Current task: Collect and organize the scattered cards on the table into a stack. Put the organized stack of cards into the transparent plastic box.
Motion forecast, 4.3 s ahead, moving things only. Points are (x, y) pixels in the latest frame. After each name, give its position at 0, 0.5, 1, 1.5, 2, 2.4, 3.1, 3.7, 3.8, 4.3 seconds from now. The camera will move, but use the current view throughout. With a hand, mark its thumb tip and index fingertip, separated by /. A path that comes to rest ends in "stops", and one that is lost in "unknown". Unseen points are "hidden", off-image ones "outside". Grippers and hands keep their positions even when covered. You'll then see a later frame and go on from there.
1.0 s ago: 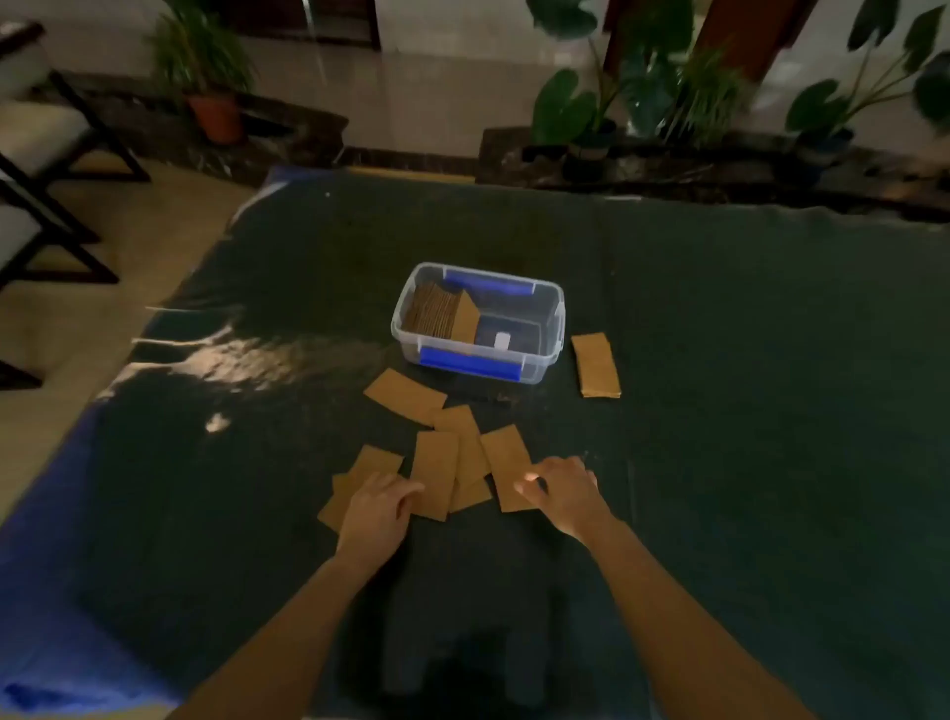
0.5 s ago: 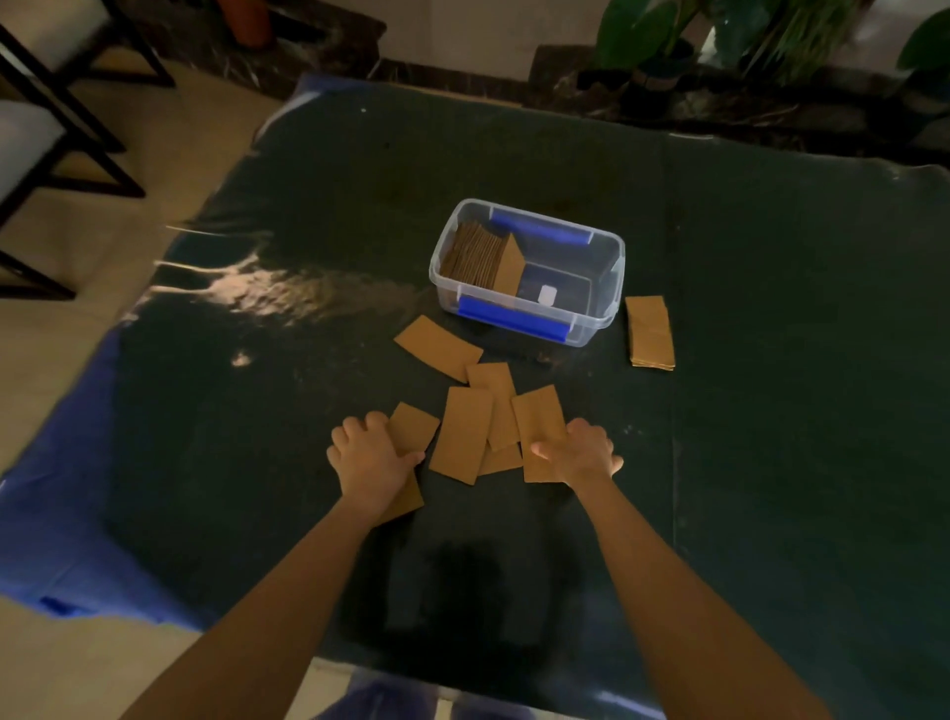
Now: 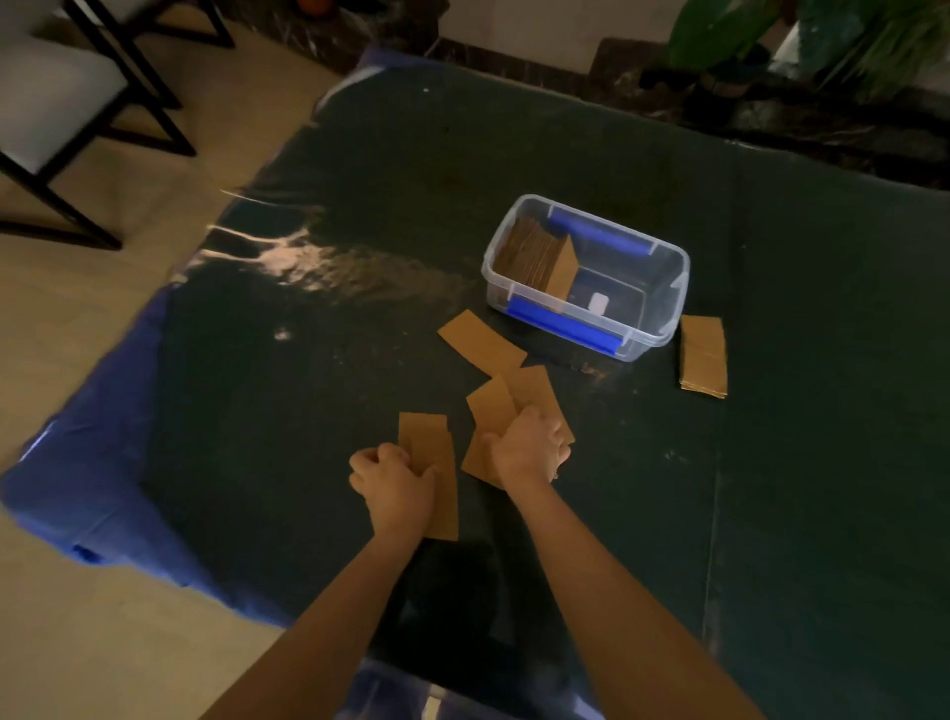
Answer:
stack of brown cardboard cards: (704, 355) (704, 355) (704, 355) (704, 355) (704, 355) (704, 355) (709, 354) (611, 395) (588, 404) (568, 394)
brown cardboard card: (537, 408) (533, 395) (521, 398) (528, 427) (553, 414) (696, 387) hidden hidden hidden hidden
brown cardboard card: (427, 472) (415, 432) (480, 347) (474, 345) (464, 380) hidden hidden hidden hidden hidden
brown cardboard card: (482, 343) (482, 343) (457, 361) (453, 355) (456, 388) hidden hidden hidden hidden hidden
brown cardboard card: (491, 432) (517, 435) (517, 435) (507, 433) (514, 404) hidden hidden hidden hidden hidden
left hand: (430, 471)/(408, 466) (408, 426)/(401, 395) (466, 355)/(479, 336) (466, 353)/(478, 327) (464, 360)/(456, 358) (706, 379)/(687, 357) (717, 353)/(687, 336) (585, 408)/(620, 355) (570, 420)/(603, 355) (545, 423)/(527, 349)
right hand: (492, 430)/(524, 420) (529, 398)/(552, 377) (521, 415)/(540, 403) (521, 440)/(561, 425) (537, 408)/(575, 401) (703, 384)/(712, 379) (721, 357)/(722, 353) (612, 424)/(638, 367) (595, 427)/(615, 373) (588, 424)/(611, 374)

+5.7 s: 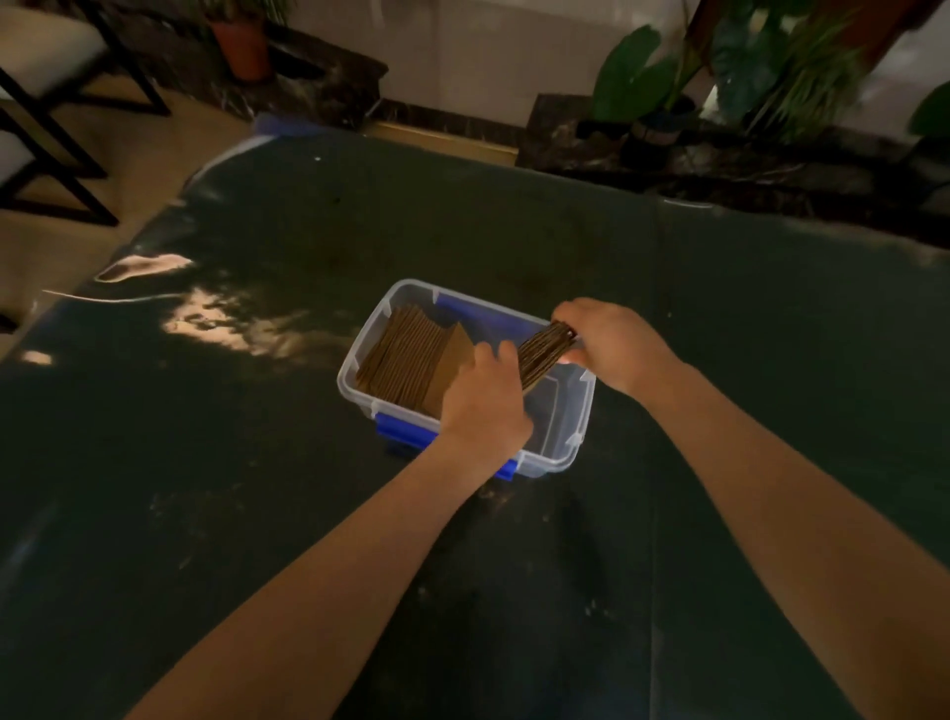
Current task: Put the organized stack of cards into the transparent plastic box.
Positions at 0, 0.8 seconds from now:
stack of brown cardboard cards: (537, 356) (547, 401)
left hand: (522, 406)/(511, 352) (566, 439)/(536, 410)
right hand: (557, 356)/(557, 338) (558, 373)/(557, 373)

